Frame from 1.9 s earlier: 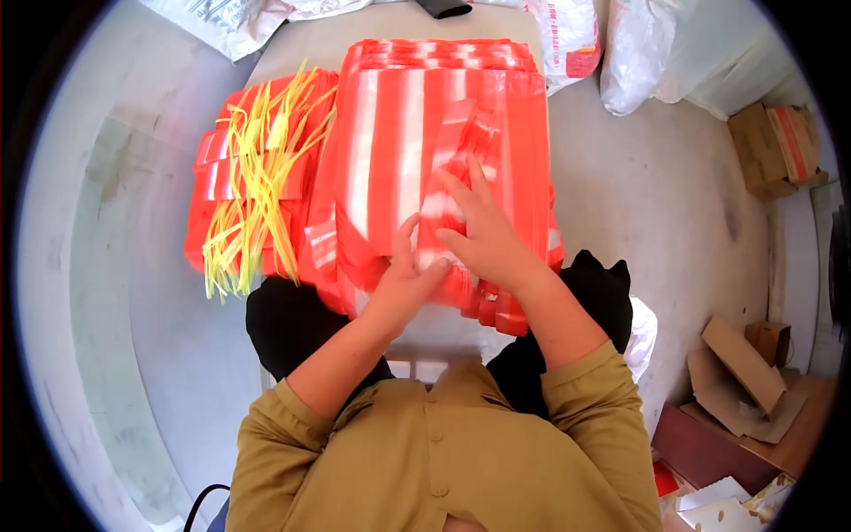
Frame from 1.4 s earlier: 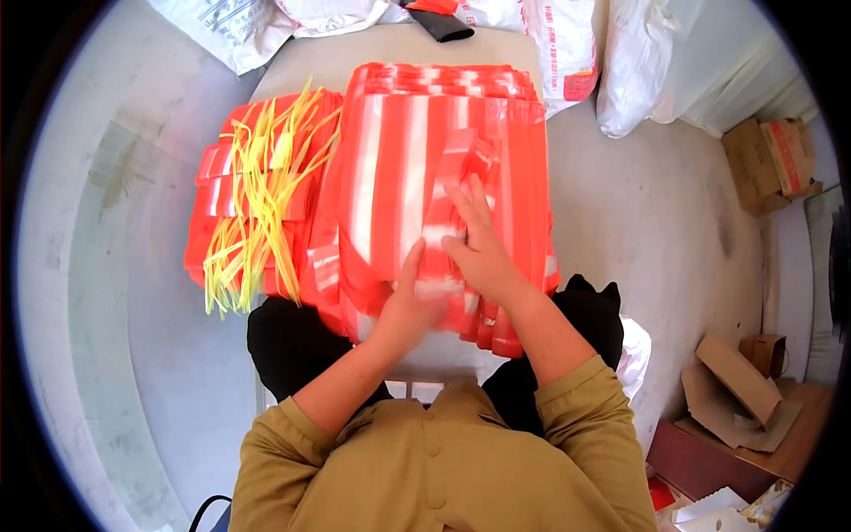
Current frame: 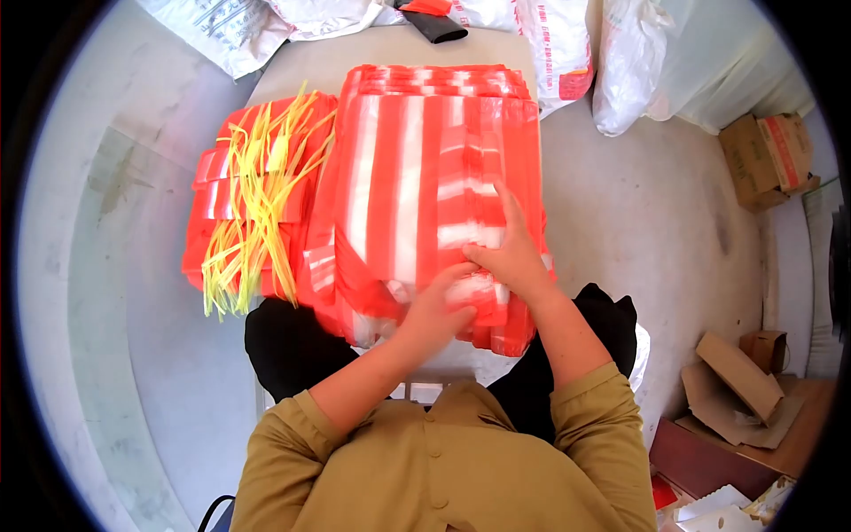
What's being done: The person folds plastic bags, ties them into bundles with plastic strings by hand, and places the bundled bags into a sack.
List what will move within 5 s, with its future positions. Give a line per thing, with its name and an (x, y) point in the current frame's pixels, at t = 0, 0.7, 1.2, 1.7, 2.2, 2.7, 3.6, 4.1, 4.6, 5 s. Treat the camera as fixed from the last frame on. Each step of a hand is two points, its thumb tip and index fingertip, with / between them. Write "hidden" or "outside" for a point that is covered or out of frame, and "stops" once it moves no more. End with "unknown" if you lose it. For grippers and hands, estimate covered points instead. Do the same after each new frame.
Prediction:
folded bundle of red-and-white striped plastic bags: (471, 226) (474, 218) (481, 216) (494, 224) (489, 233) (483, 234) (487, 232) (479, 229) (488, 225) (493, 229)
yellow plastic string: hidden (276, 223) (278, 212) (377, 207) (402, 198) (434, 217) (444, 218) (475, 210) (476, 224) (487, 221)
left hand: (475, 312)/(472, 267) (286, 241)/(273, 226) (281, 224)/(273, 227) (445, 228)/(443, 225) (458, 213)/(473, 208) (472, 220)/(470, 211) (478, 226)/(475, 206) (447, 220)/(447, 216) (468, 226)/(473, 216) (478, 214)/(480, 206)
right hand: (470, 247)/(496, 183) (476, 239)/(508, 176) (485, 231)/(516, 176) (503, 220)/(523, 179) (494, 245)/(529, 183) (554, 220)/(553, 198) (530, 208)/(526, 213) (510, 208)/(503, 194) (484, 216)/(479, 211) (483, 224)/(476, 215)

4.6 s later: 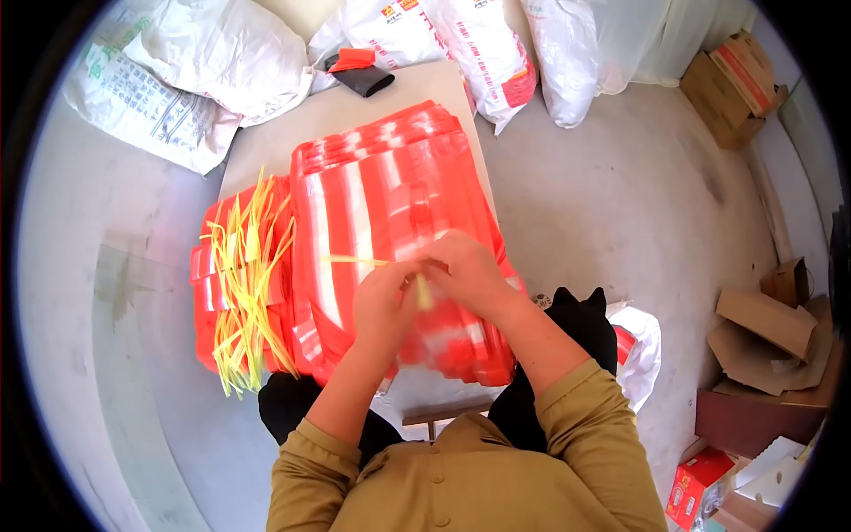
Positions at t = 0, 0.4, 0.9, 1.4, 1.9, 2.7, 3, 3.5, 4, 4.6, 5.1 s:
folded bundle of red-and-white striped plastic bags: (432, 273) (434, 277) (433, 283) (433, 285) (432, 280) (445, 291) (448, 292) (446, 292) (443, 294) (444, 291) (445, 284)
yellow plastic string: (420, 275) (427, 271) (424, 260) (434, 272) (433, 261) (425, 272) (434, 272) (428, 266) (432, 253) (437, 273) (437, 275)
left hand: (414, 278)/(415, 269) (415, 267)/(414, 260) (415, 265)/(413, 268) (425, 274)/(423, 271) (408, 266)/(406, 267) (417, 271)/(413, 279) (427, 268)/(434, 269) (429, 271)/(427, 275) (430, 278)/(425, 274) (427, 272)/(426, 275) (409, 268)/(403, 256)
right hand: (426, 266)/(421, 262) (424, 274)/(417, 268) (435, 274)/(426, 266) (442, 274)/(443, 273) (450, 255)/(446, 246) (438, 275)/(442, 276) (439, 274)/(439, 272) (438, 274)/(439, 267) (444, 276)/(434, 269) (446, 281)/(436, 275) (462, 284)/(455, 273)

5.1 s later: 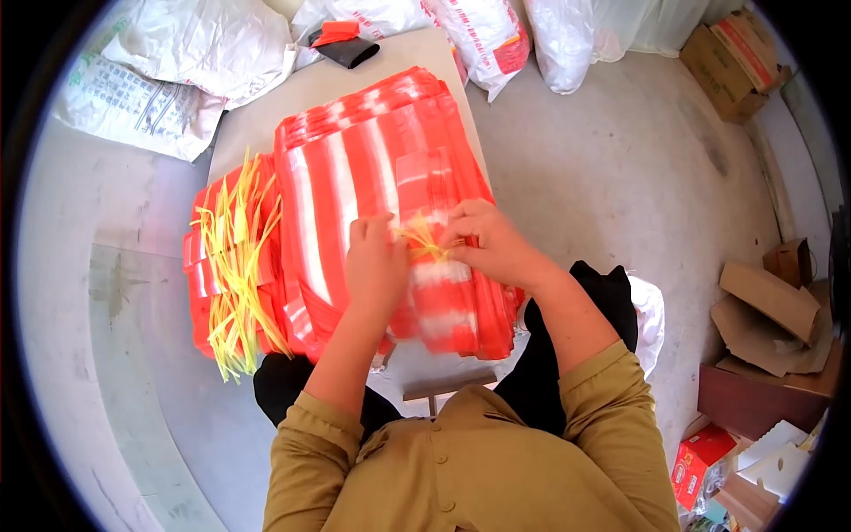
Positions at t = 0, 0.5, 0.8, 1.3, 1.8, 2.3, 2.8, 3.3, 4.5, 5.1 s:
folded bundle of red-and-white striped plastic bags: (435, 253) (433, 254) (405, 281) (425, 273) (497, 302) (622, 367) (585, 342) stops
yellow plastic string: (425, 243) (424, 251) (402, 279) (416, 272) (498, 299) (624, 362) (585, 341) stops
left hand: (396, 237)/(389, 225) (425, 301)/(408, 267) (388, 306)/(419, 290) (433, 359)/(423, 318) (500, 414)/(501, 366) (432, 377)/(435, 366) (423, 375)/(427, 367) stops
right hand: (452, 252)/(444, 241) (455, 249)/(439, 222) (437, 246)/(428, 215) (431, 272)/(452, 201) (516, 353)/(538, 280) (623, 380)/(633, 359) (578, 365)/(587, 353) (566, 371)/(587, 360) (598, 350)/(601, 343) (597, 350)/(595, 342)

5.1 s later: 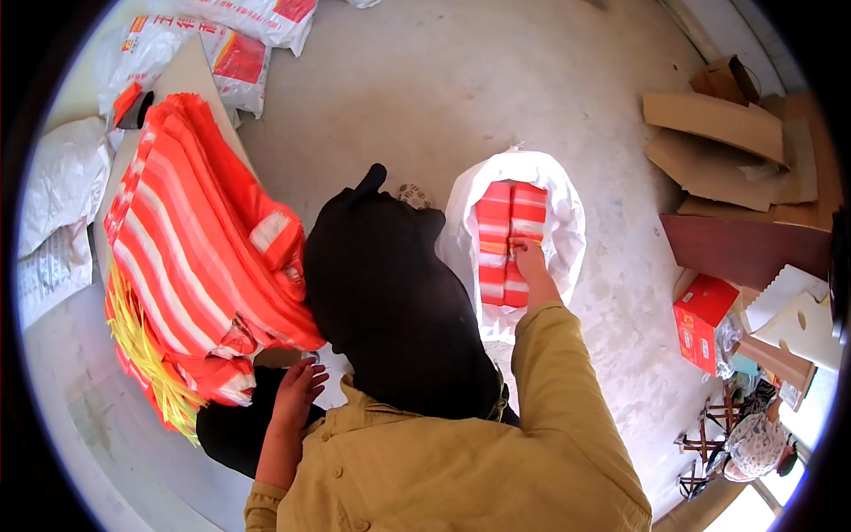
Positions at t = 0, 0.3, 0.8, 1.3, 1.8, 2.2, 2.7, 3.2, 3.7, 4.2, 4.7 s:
left hand: (308, 367)/(313, 359) (311, 364)/(316, 356) (313, 368)/(318, 361) (314, 370)/(319, 362) (314, 370)/(319, 363) (314, 368)/(320, 360) (328, 403)/(331, 381) outside unknown
right hand: (516, 248)/(511, 240) (510, 250)/(508, 241) (497, 248)/(490, 242) (511, 282)/(514, 266) (508, 253)/(514, 241) (507, 243)/(510, 223) (470, 217)/(467, 207) (313, 245)/(303, 224) (305, 235)/(298, 215) (166, 214)/(159, 199) (176, 208)/(174, 180)

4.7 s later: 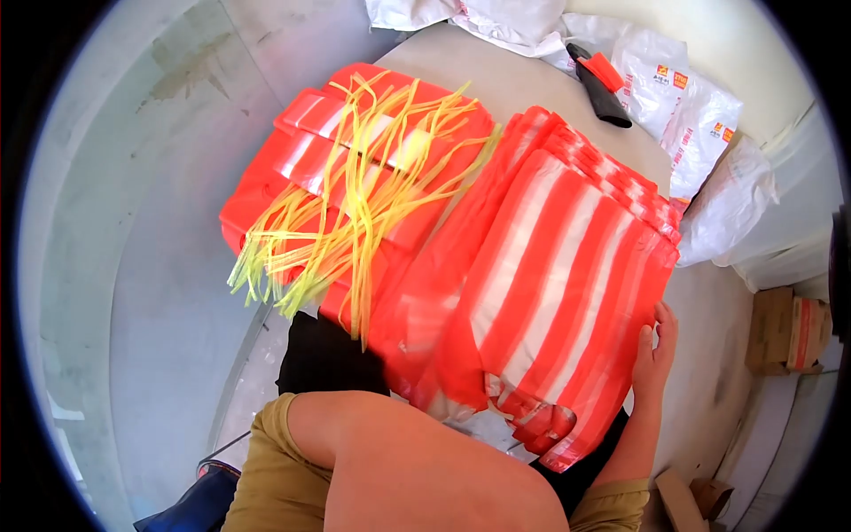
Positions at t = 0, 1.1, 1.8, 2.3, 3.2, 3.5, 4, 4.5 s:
flat red-and-white striped plastic bags: (565, 277) (565, 277) (565, 277) (554, 282) (552, 288) (555, 288) (558, 287) (560, 281)
right hand: (646, 324)/(657, 303) (627, 329)/(642, 304) (557, 356)/(557, 321) (558, 354)/(557, 317) (574, 398)/(575, 389) (559, 406)/(563, 393) (569, 395)/(563, 376) (576, 383)/(570, 369)

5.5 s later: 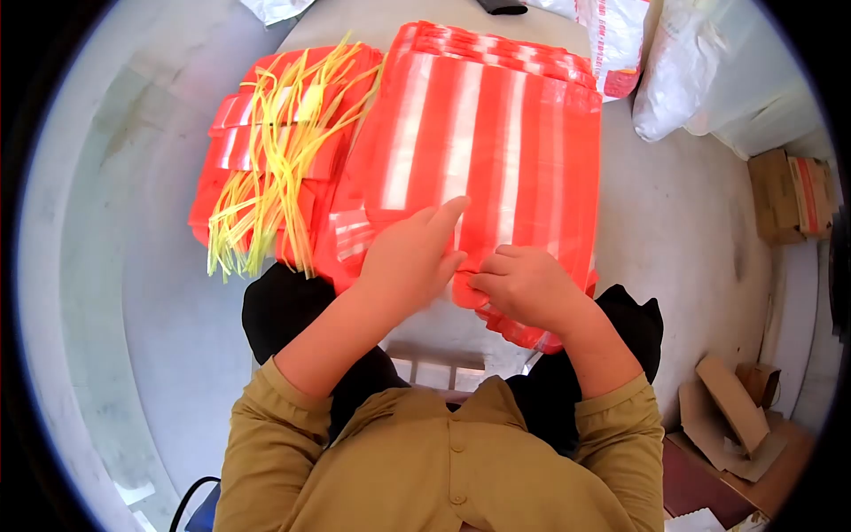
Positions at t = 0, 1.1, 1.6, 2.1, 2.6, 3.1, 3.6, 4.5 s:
flat red-and-white striped plastic bags: (481, 160) (488, 154) (491, 162) (497, 162) (503, 165) (497, 161) (488, 155) (487, 154)
left hand: (455, 250)/(457, 202) (458, 267)/(475, 234) (467, 238)/(470, 235) (461, 228)/(469, 224) (457, 226)/(465, 226) (467, 279)/(475, 269) (465, 280)/(470, 270) (456, 278)/(471, 270)
right hand: (490, 287)/(483, 284) (498, 255)/(489, 244) (578, 227)/(581, 209) (584, 244)/(588, 211) (575, 323)/(547, 298) (550, 293)/(521, 255) (533, 251)/(511, 244) (493, 237)/(489, 225)

